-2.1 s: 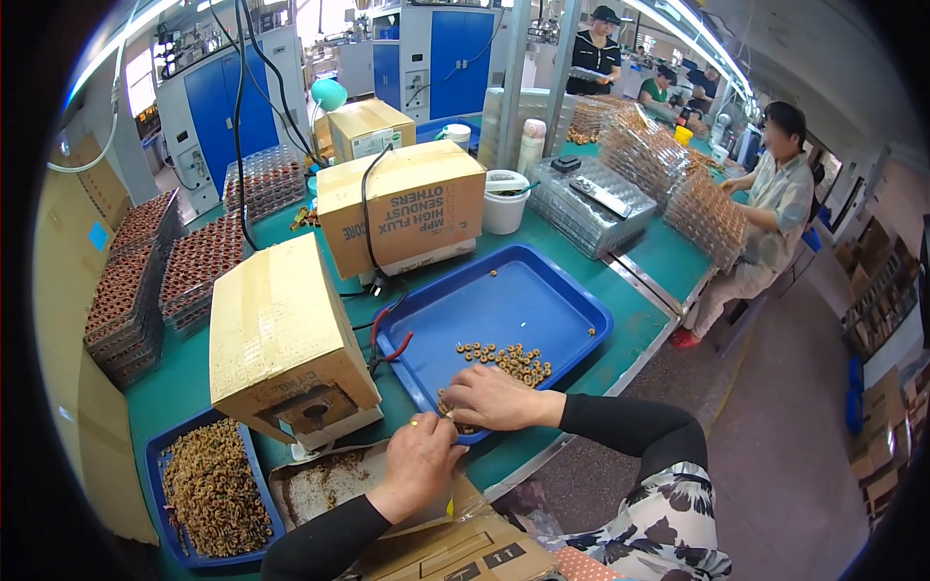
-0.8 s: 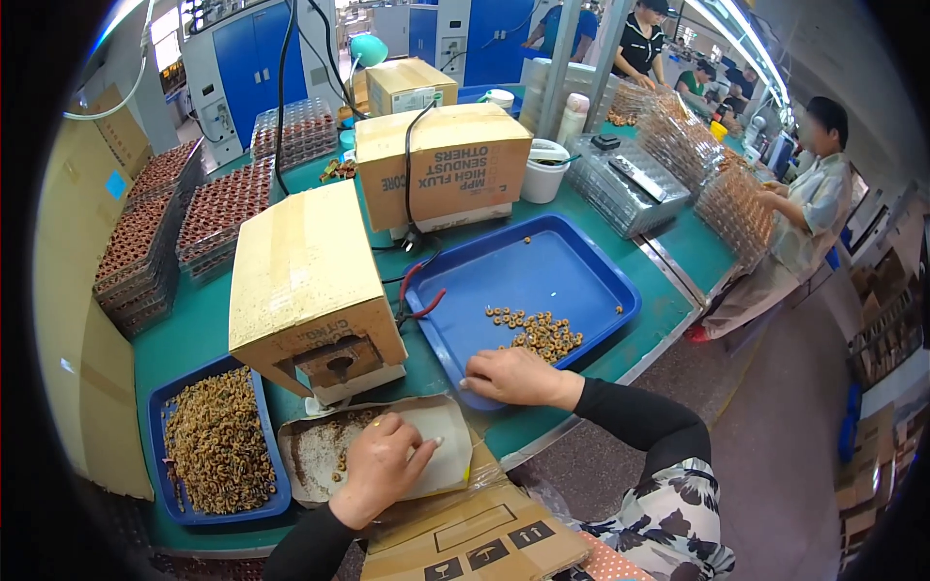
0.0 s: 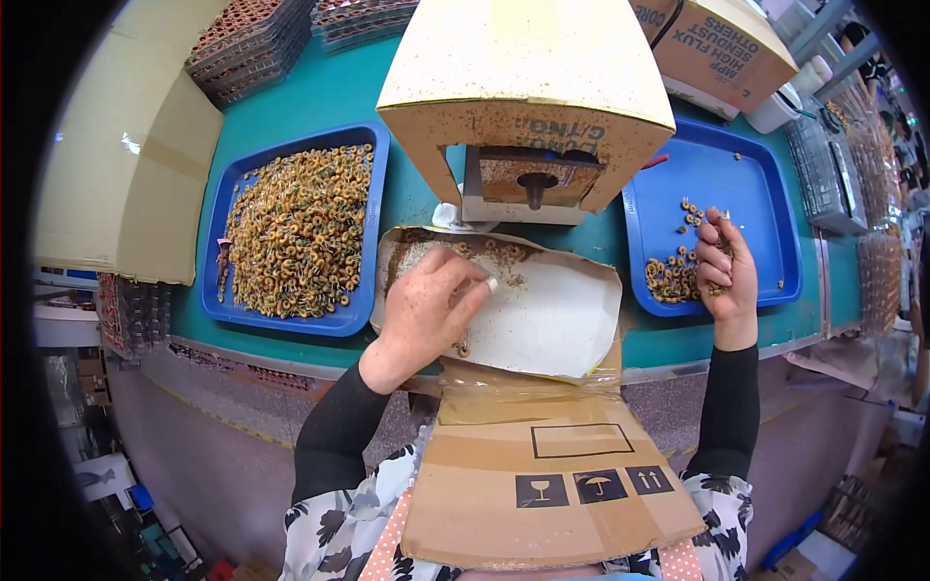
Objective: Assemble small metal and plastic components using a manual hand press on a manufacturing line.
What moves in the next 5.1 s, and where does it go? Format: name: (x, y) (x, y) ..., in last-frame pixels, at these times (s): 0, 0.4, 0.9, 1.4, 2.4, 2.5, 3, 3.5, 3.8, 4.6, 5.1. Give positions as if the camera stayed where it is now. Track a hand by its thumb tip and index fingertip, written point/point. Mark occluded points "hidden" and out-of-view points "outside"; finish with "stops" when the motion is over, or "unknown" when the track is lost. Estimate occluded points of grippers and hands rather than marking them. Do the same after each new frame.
handful of small copper-wound ring coils: (716, 283) (605, 284) (583, 279) (566, 266) (582, 246) (583, 246) (587, 234) (590, 232) (590, 232) (586, 232) (583, 267)
small copper-wound ring coil: hidden hidden hidden hidden (529, 240) (530, 240) (542, 231) (546, 223) stops
left hand: (487, 289)/(480, 283) (498, 261)/(498, 248) (499, 292)/(499, 277) (511, 294)/(498, 283) (517, 262)/(513, 242) (516, 262)/(514, 243) (531, 252)/(528, 236) (531, 241)/(528, 231) (532, 241)/(527, 234) stops
right hand: (727, 219)/(714, 215) (595, 241)/(576, 263) (561, 240)/(556, 266) (538, 266)/(534, 264) (551, 239)/(539, 229) (549, 240)/(538, 229) (555, 229)/(545, 220) stops

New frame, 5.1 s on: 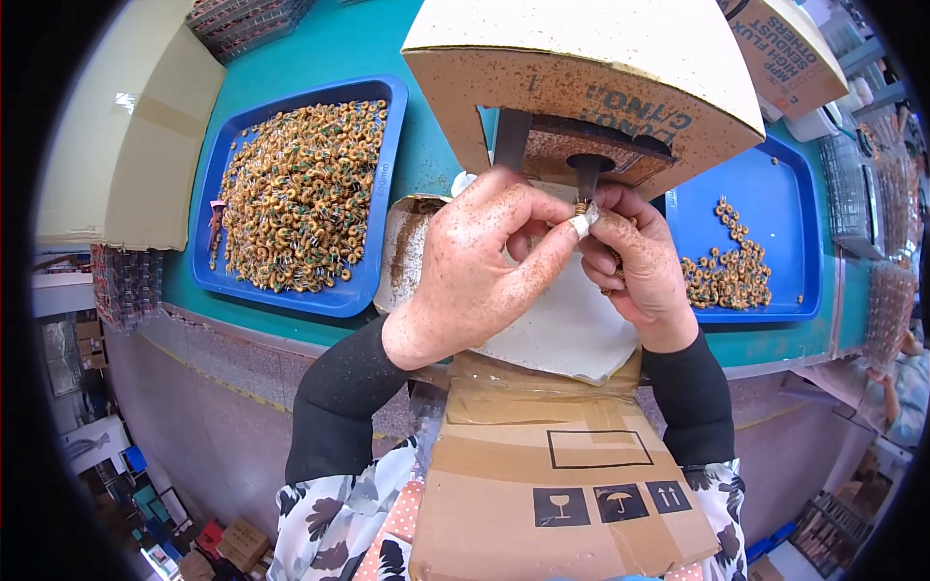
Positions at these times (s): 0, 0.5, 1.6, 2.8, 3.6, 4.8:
handful of small copper-wound ring coils: (620, 264) (630, 246) (615, 234) hidden hidden (597, 257)
small copper-wound ring coil: hidden hidden (566, 227) (583, 212) (578, 207) hidden
left hand: (570, 234)/(560, 223) (524, 258)/(530, 253) (549, 246)/(543, 225) (570, 236)/(569, 222) (563, 230)/(558, 219) (556, 254)/(565, 228)
right hand: (593, 211)/(584, 200) (599, 217)/(588, 206) (584, 230)/(570, 214) (599, 211)/(588, 202) (592, 211)/(582, 198) (595, 204)/(560, 204)

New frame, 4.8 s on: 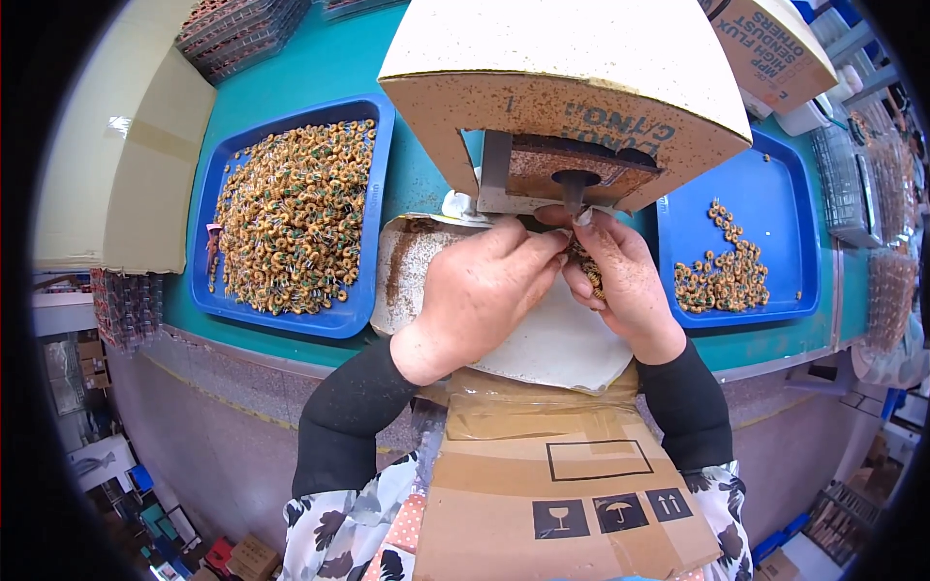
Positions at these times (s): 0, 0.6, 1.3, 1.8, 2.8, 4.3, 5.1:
handful of small copper-wound ring coils: (587, 269) (600, 245) (620, 236) hidden hidden (599, 247) (611, 244)
small copper-wound ring coil: hidden (550, 236) (570, 233) (571, 220) (566, 219) hidden hidden
left hand: (547, 268)/(553, 242) (534, 250)/(521, 238) (555, 258)/(555, 238) (552, 245)/(548, 232) (551, 243)/(541, 235) (537, 259)/(530, 247) (552, 265)/(546, 244)
right hand: (582, 216)/(548, 217) (565, 236)/(553, 224) (582, 229)/(574, 217) (586, 224)/(577, 211) (581, 224)/(572, 211) (572, 233)/(550, 229) (575, 240)/(571, 222)

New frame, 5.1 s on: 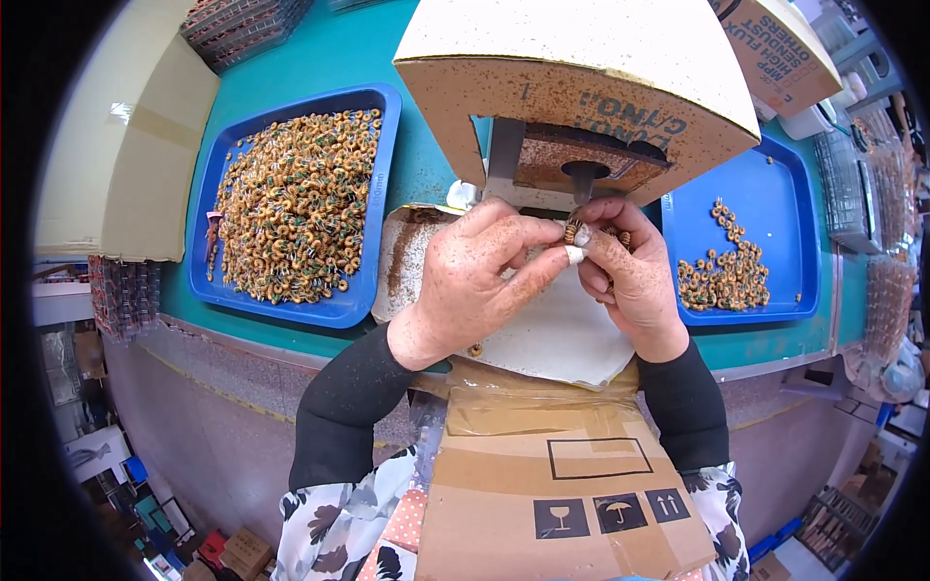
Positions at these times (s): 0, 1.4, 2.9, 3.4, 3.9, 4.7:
handful of small copper-wound ring coils: (619, 240) (626, 228) (596, 261) (597, 267) (587, 273) (600, 279)
small copper-wound ring coil: (573, 231) (582, 219) (544, 226) (546, 246) hidden hidden
left hand: (560, 258)/(555, 236) (563, 243)/(565, 227) (524, 221)/(534, 215) (523, 248)/(544, 242) (553, 262)/(553, 248) (539, 246)/(539, 251)
right hand: (583, 234)/(579, 216) (592, 218)/(582, 208) (594, 214)/(556, 214) (622, 205)/(546, 212) (603, 209)/(537, 213) (583, 227)/(547, 219)

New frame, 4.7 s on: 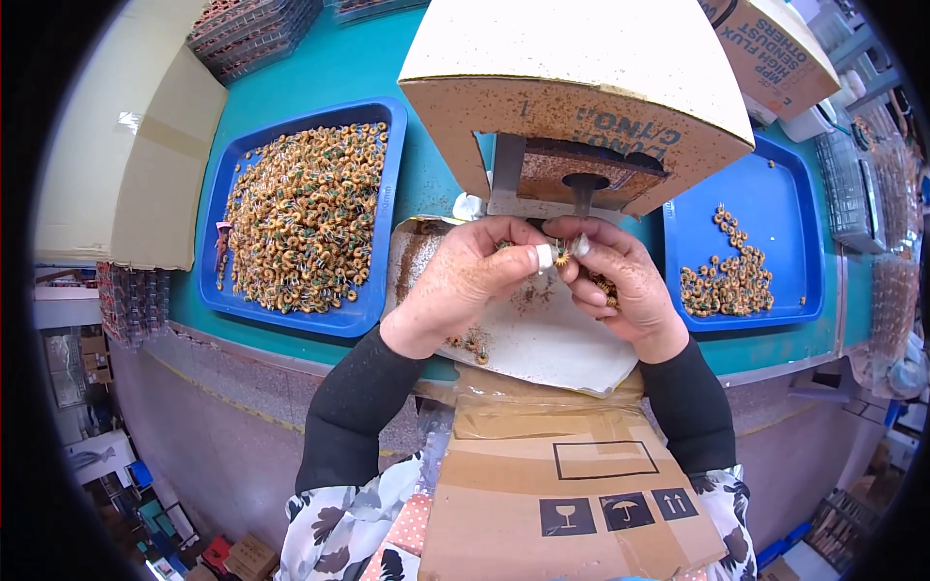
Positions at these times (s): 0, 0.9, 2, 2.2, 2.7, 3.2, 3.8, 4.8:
small copper-wound ring coil: (561, 257) (579, 238) (583, 230) (577, 233) (578, 223) (577, 233) hidden hidden
left hand: (542, 255)/(544, 260) (562, 261)/(564, 246) (564, 254)/(563, 241) (562, 257)/(562, 245) (563, 246)/(558, 238) (570, 255)/(557, 244) (564, 267)/(567, 240) (556, 262)/(556, 239)
right hand: (586, 236)/(551, 229) (591, 235)/(582, 221) (596, 230)/(588, 222) (591, 232)/(583, 224) (593, 230)/(586, 218) (590, 234)/(583, 222) (608, 210)/(555, 221) (589, 237)/(576, 217)

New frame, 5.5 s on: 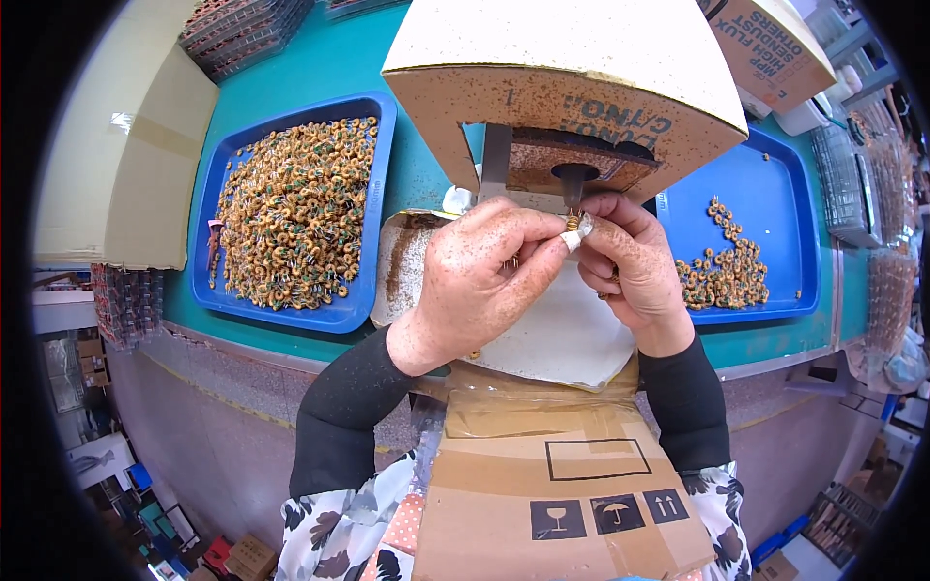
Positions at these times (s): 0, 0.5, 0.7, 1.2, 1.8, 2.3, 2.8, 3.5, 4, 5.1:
handful of small copper-wound ring coils: hidden hidden hidden hidden hidden (592, 265) (571, 291) hidden hidden hidden
left hand: (557, 246)/(557, 229) (558, 246)/(555, 233) (554, 249)/(553, 234) (555, 238)/(550, 230) (558, 248)/(546, 239) (559, 247)/(553, 231) (551, 268)/(540, 251) (547, 254)/(545, 235) (561, 251)/(561, 232) (558, 246)/(554, 234)
right hand: (586, 220)/(578, 213) (588, 220)/(580, 212) (581, 223)/(573, 215) (584, 220)/(578, 208) (581, 229)/(569, 215) (602, 205)/(547, 211) (555, 235)/(525, 223) (574, 233)/(563, 212) (584, 221)/(574, 212) (580, 220)/(575, 211)

